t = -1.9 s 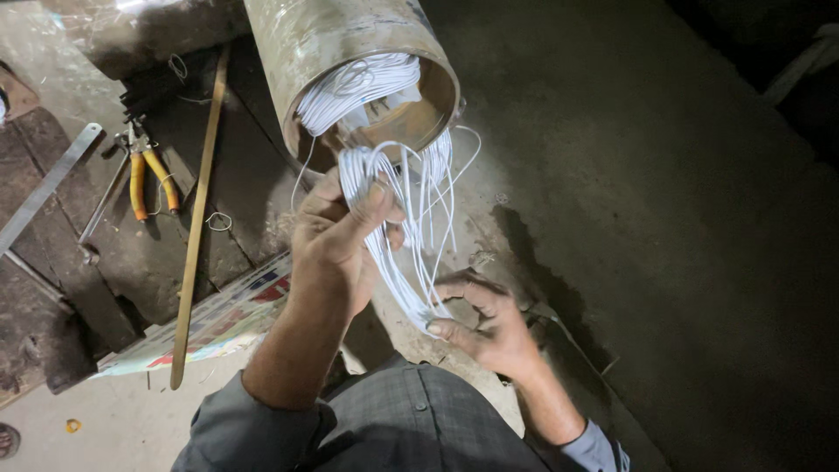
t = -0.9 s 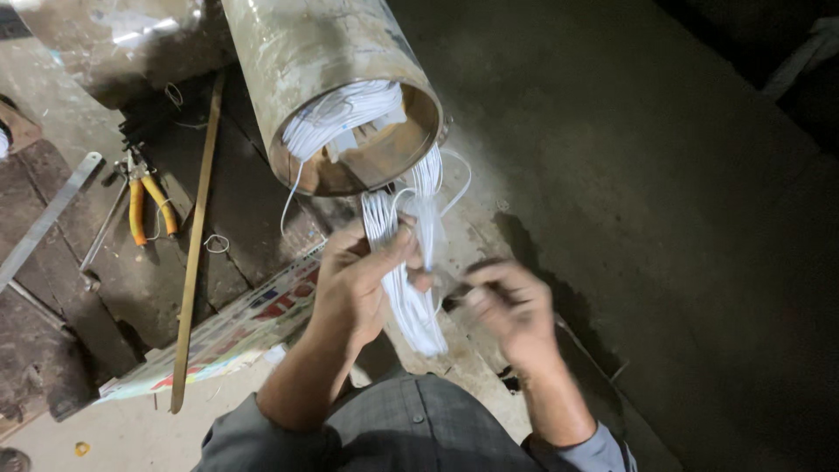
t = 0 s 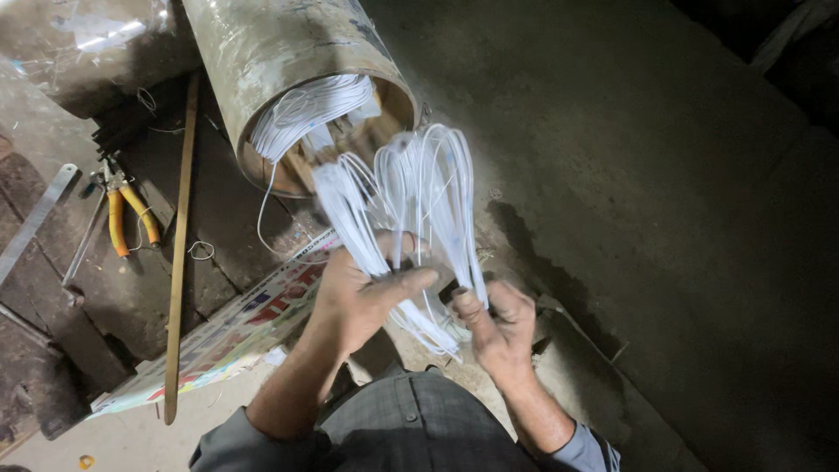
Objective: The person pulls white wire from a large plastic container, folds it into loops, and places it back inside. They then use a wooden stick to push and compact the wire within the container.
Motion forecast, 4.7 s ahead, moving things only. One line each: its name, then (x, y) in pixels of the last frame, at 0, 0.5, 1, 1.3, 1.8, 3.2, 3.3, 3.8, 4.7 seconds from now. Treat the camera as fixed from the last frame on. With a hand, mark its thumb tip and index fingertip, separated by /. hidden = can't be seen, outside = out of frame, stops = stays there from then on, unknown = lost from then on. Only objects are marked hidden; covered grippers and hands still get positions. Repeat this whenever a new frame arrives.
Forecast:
looped white wire coil: (409, 229) (417, 255) (435, 255) (417, 255) (453, 222) (426, 244) (426, 244) (443, 259) (458, 272)
left hand: (423, 278)/(422, 262) (424, 262)/(416, 237) (345, 196)/(366, 193) (393, 196)/(417, 188) (437, 276)/(434, 240) (433, 306)/(433, 276) (425, 303)/(427, 277) (408, 245)/(411, 238) (377, 243)/(395, 244)
right hand: (456, 297)/(460, 303) (442, 323)/(444, 320) (490, 315)/(476, 310) (428, 343)/(420, 337) (435, 318)/(437, 307) (440, 310)/(436, 301) (445, 314)/(439, 303) (463, 320)/(452, 317) (495, 286)/(485, 285)

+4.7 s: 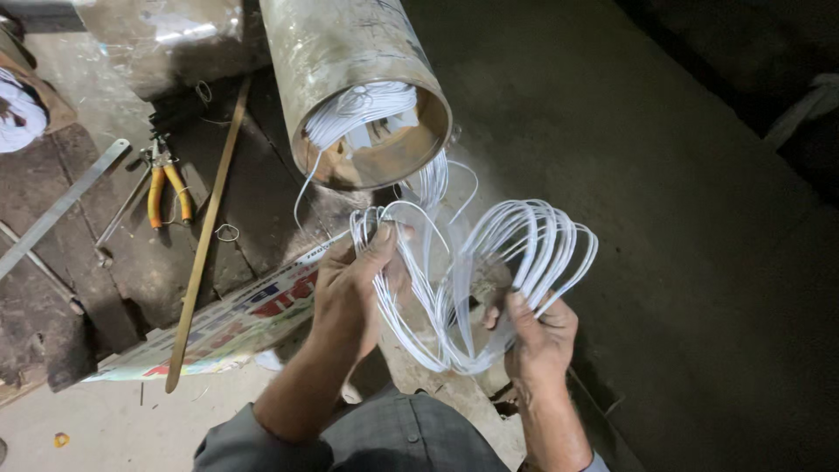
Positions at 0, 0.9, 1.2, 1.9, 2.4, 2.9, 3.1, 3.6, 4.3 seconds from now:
looped white wire coil: (472, 282) (436, 275) (420, 270) (429, 257) (444, 258) (480, 264) (484, 245) (444, 255) (425, 256)
left hand: (401, 242)/(417, 246) (418, 247)/(435, 236) (442, 260)/(450, 247) (436, 295)/(441, 271) (418, 261)/(424, 257) (445, 216)/(462, 229) (465, 280)/(470, 245) (447, 266)/(454, 250) (435, 268)/(426, 229)
right hand: (504, 301)/(495, 300) (423, 336)/(413, 334) (408, 341)/(408, 337) (432, 332)/(425, 325) (436, 329)/(441, 326) (437, 332)/(429, 339) (455, 317)/(451, 323) (432, 324)/(421, 324) (422, 330)/(429, 324)

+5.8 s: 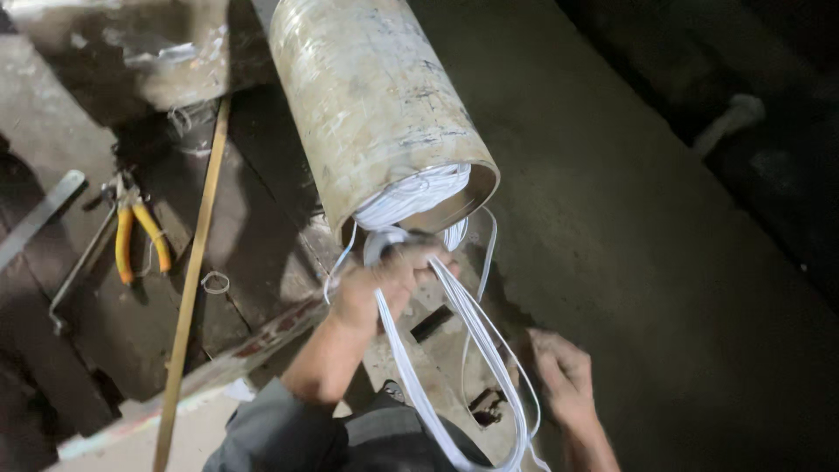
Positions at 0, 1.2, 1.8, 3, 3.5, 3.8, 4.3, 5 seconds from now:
looped white wire coil: (452, 347) (457, 300) (431, 284) (438, 270) (428, 274) (416, 268) (416, 268) (374, 290)
left hand: (404, 260)/(433, 250) (401, 242)/(394, 218) (364, 261)/(366, 234) (411, 255)/(360, 213) (373, 234)/(360, 210) (363, 225)/(341, 206) (368, 217)/(346, 205) (326, 235)/(308, 219)
right hand: (530, 346)/(513, 345) (459, 220)/(459, 213) (443, 221)/(440, 208) (441, 201)/(441, 187) (438, 209)/(441, 194) (426, 205)/(425, 188) (432, 205)/(420, 182) (398, 217)/(395, 184)

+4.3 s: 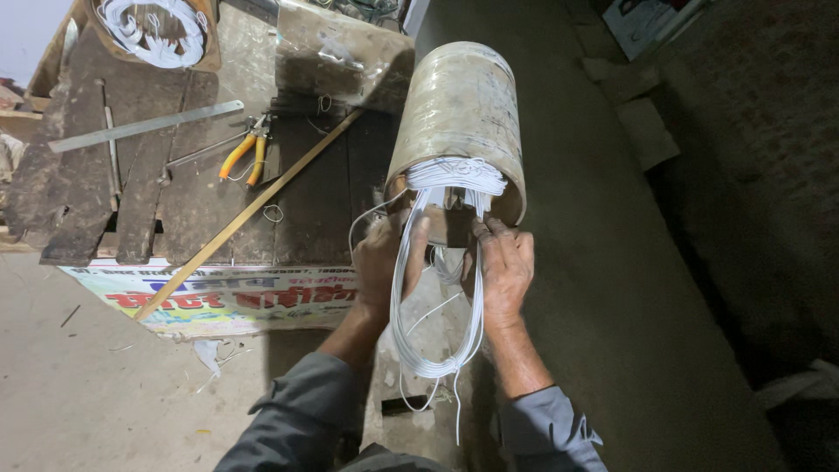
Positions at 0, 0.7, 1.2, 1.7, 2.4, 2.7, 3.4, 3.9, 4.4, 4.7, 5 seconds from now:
looped white wire coil: (439, 288) (394, 295) (368, 287) (387, 295) (430, 292) (437, 293) (445, 300) (428, 293) (444, 287) (446, 279) (445, 280)
left hand: (424, 227)/(414, 210) (384, 232)/(378, 212) (355, 228)/(346, 234) (367, 244)/(368, 236) (410, 253)/(399, 214) (423, 260)/(393, 219) (415, 273)/(420, 255) (399, 260)/(404, 254) (413, 241)/(399, 243) (420, 240)/(406, 204) (417, 273)/(411, 253)
right hand: (477, 246)/(477, 221) (445, 250)/(456, 222) (419, 252)/(427, 227) (433, 257)/(441, 235) (469, 273)/(462, 240) (480, 271)/(472, 241) (482, 276)/(475, 246) (470, 275)/(462, 249) (484, 261)/(477, 245) (483, 251)/(477, 231) (467, 267)/(477, 239)

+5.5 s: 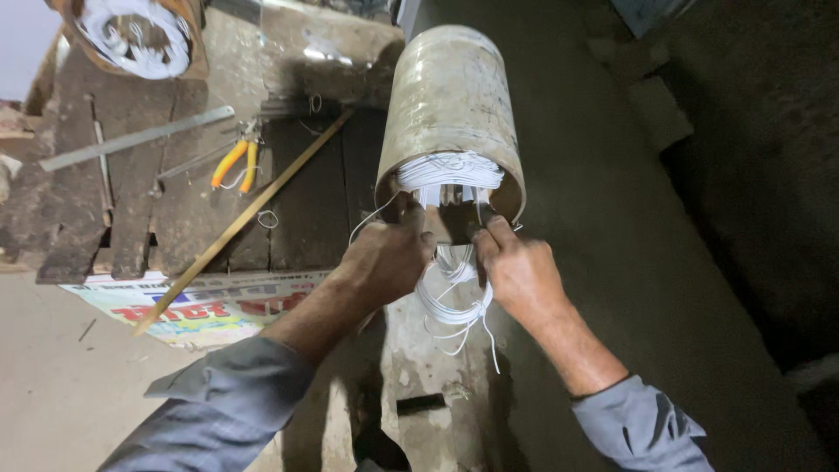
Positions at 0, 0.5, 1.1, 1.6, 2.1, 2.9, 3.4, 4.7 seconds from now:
looped white wire coil: (454, 269) (456, 267) (455, 254) (461, 257) (466, 248) (470, 238) (471, 230) hidden
large cylindrical motor casing: (451, 127) (451, 127) (451, 127) (451, 127) (451, 127) (451, 127) (451, 127) (438, 102)
left hand: (423, 246)/(411, 233) (429, 273)/(415, 264) (425, 250)/(428, 207) (432, 288)/(440, 259) (434, 264)/(443, 242) (437, 245)/(443, 221) (446, 241)/(455, 226) outside
right hand: (489, 255)/(483, 239) (489, 279)/(488, 254) (489, 258)/(485, 221) (489, 290)/(484, 261) (486, 269)/(490, 240) (500, 243)/(493, 218) (503, 247)/(493, 231) (521, 190)/(550, 171)

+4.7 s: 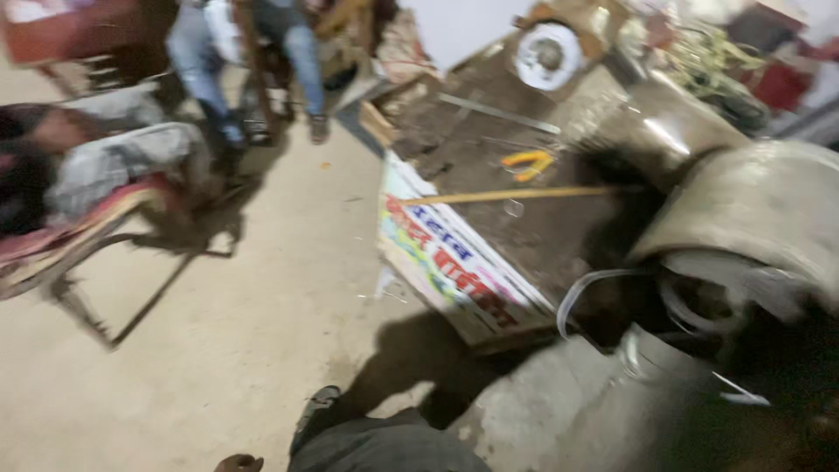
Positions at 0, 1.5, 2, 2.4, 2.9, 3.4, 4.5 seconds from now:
looped white wire coil: hidden (641, 192) (641, 192) (643, 288) (641, 301) (653, 328) (646, 342)
large cylindrical motor casing: (747, 236) (768, 262) (761, 260) (783, 256) (784, 260) (796, 264) (778, 259)
left hand: (284, 433)/(267, 433) (593, 298)/(620, 250) (580, 386)/(618, 361) (570, 293)/(588, 285) (654, 249)/(723, 192) (639, 272)/(718, 225) (652, 271)/(714, 224)
right hand: (772, 341)/(831, 348) outside (638, 346)/(668, 347) (600, 283)/(668, 296) (602, 295)/(636, 306) (632, 327)/(653, 333) (626, 330)/(634, 349)

